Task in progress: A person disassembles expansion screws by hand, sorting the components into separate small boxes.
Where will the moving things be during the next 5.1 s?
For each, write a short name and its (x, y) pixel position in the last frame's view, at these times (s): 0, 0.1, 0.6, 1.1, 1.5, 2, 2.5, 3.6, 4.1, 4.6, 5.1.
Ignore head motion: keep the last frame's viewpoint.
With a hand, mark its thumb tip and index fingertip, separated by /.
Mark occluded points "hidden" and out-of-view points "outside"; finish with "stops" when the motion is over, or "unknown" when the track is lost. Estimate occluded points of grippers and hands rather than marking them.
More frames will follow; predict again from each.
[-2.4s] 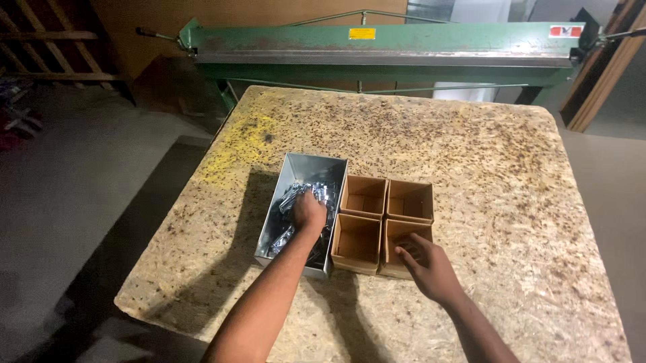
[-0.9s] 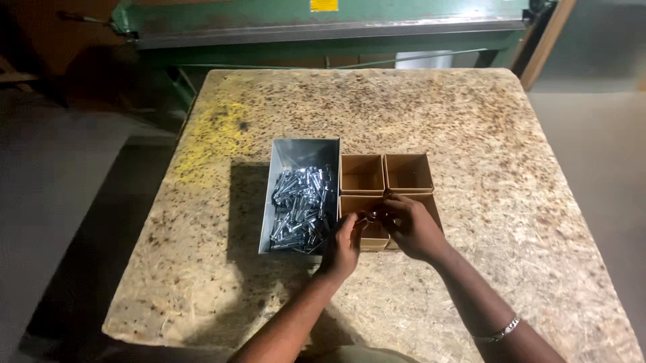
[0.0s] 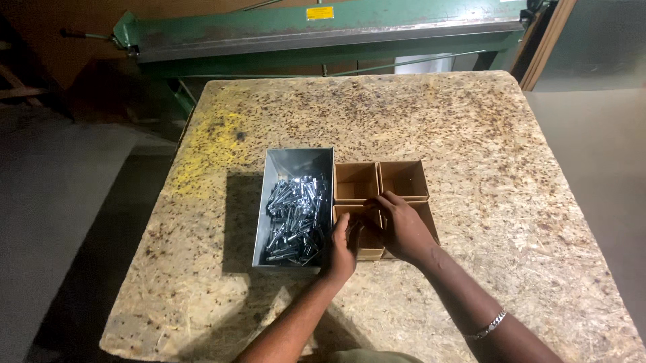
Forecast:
left hand: (364, 224)/(364, 218) (365, 222)/(365, 216) (360, 221)/(362, 208) (365, 220)/(364, 211) (367, 219)/(367, 213) (365, 219)/(363, 208) (357, 215)/(362, 207) (360, 212)/(360, 198) (364, 211)/(365, 204) (359, 208)/(363, 204) (363, 212)/(362, 211)
right hand: (366, 226)/(364, 215) (368, 222)/(365, 213) (370, 218)/(363, 213) (376, 229)/(369, 207) (372, 225)/(367, 209) (373, 225)/(368, 207) (366, 214)/(360, 208) (370, 220)/(364, 199) stops

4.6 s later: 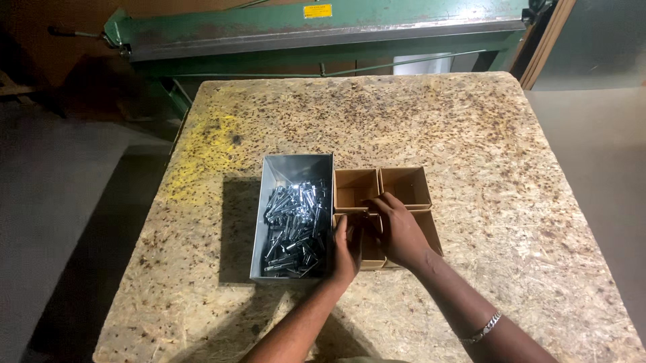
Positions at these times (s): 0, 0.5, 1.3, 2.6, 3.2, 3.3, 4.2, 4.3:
steel expansion screw: (361, 224) (360, 224) (363, 223) (388, 212) (380, 219) (405, 246) stops
silver washer and nut: hidden hidden hidden (413, 198) (426, 204) (427, 196) (379, 181) (379, 184)
left hand: (362, 220)/(365, 215) (366, 224)/(364, 222) (365, 220)/(368, 208) (392, 216)/(392, 212) (381, 218)/(383, 212) (367, 218)/(369, 214) (295, 236)/(292, 227) (299, 234)/(297, 227)
right hand: (370, 228)/(365, 212) (370, 227)/(366, 214) (370, 229)/(364, 213) (412, 201)/(414, 193) (426, 204)/(433, 197) (419, 199)/(425, 191) (366, 187)/(363, 178) (369, 193)/(368, 175)

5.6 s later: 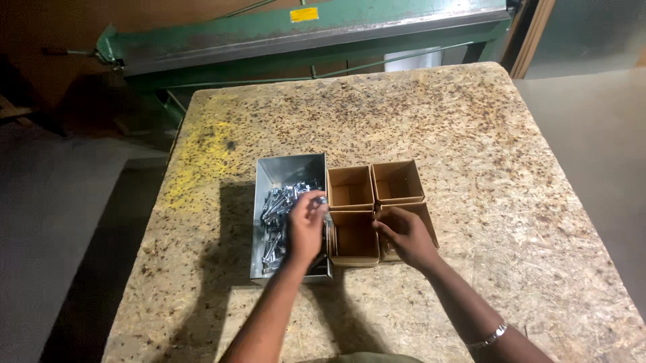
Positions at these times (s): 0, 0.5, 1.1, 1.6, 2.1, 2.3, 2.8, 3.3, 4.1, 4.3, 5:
steel expansion screw bolt: (321, 202) (355, 221) (358, 222) (358, 224) (358, 221) (357, 221) (356, 220) (354, 220) (351, 221) stops
left hand: (325, 210)/(325, 198) (358, 220)/(341, 199) (357, 218)/(362, 210) (352, 206)/(363, 208) (364, 215)/(367, 210) (349, 209)/(356, 202) (344, 209)/(356, 207) (338, 212)/(345, 208) (366, 216)/(362, 210) (339, 209)/(349, 206) (338, 208)/(344, 202)
right hand: (373, 227)/(374, 221) (364, 218)/(360, 210) (375, 215)/(371, 211) (364, 219)/(362, 217) (363, 219)/(362, 209) (363, 219)/(362, 207) (370, 214)/(359, 197) (362, 216)/(358, 200) (363, 216)/(359, 197) (362, 214)/(356, 199) (359, 216)/(354, 203)

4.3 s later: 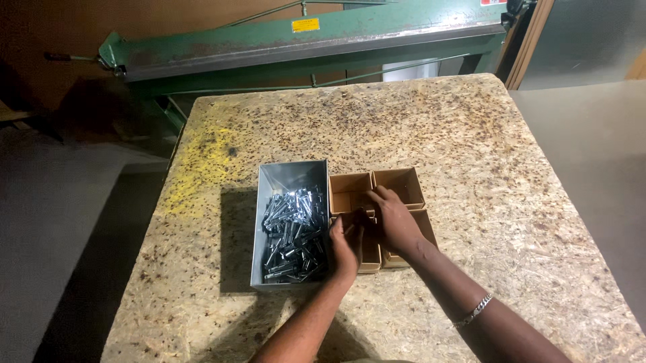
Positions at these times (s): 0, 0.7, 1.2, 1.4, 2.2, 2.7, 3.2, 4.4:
left hand: (342, 216)/(351, 212) (341, 214)/(346, 208) (341, 214)/(347, 208) (350, 215)/(350, 209) (362, 216)/(361, 213) (359, 216)/(357, 211) (343, 213)/(349, 210) (344, 212)/(352, 206)

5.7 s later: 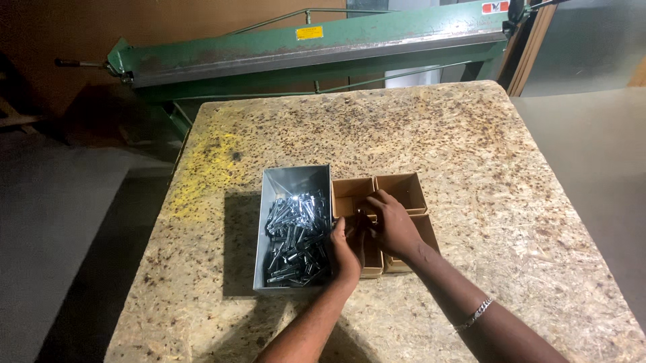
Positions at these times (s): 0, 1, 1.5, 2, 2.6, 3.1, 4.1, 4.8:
steel expansion screw bolt: (355, 230) (365, 220) (365, 219) (366, 218) (359, 239) (354, 258) stops
metal expansion sleeve: hidden (363, 222) (364, 221) (365, 218) (355, 215) (332, 217) (365, 234) (370, 227)
silver washer and nut: hidden (374, 215) (374, 214) (377, 214) (391, 199) (405, 188) (396, 193) (393, 194)
left hand: (347, 214)/(357, 213) (363, 225)/(370, 225) (363, 223)/(371, 221) (359, 225)/(365, 212) (361, 217)/(360, 215) (342, 219)/(338, 218) (364, 241)/(363, 237) (367, 231)/(366, 228)
right hand: (367, 225)/(362, 210) (374, 223)/(377, 215) (375, 225)/(374, 211) (375, 219)/(374, 210) (396, 200)/(395, 200) (406, 186)/(406, 186) (398, 189)/(396, 189) (395, 189)/(393, 190)

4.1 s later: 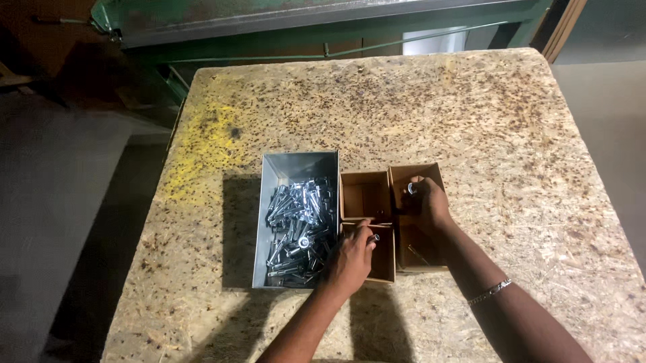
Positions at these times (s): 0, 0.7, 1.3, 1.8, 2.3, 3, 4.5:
metal expansion sleeve: (374, 238) (380, 229) (378, 227) (354, 226) (354, 226) (417, 227) hidden
left hand: (373, 246)/(372, 241) (377, 234)/(376, 230) (376, 234)/(376, 230) (360, 232)/(357, 226) (358, 222)/(356, 216) (373, 231)/(373, 223) (339, 248)/(338, 233)
right hand: (414, 185)/(412, 184) (412, 186)/(409, 187) (407, 178)/(404, 178) (419, 175)/(413, 175) (447, 193)/(447, 190) (430, 242)/(430, 240) (387, 260)/(386, 254)

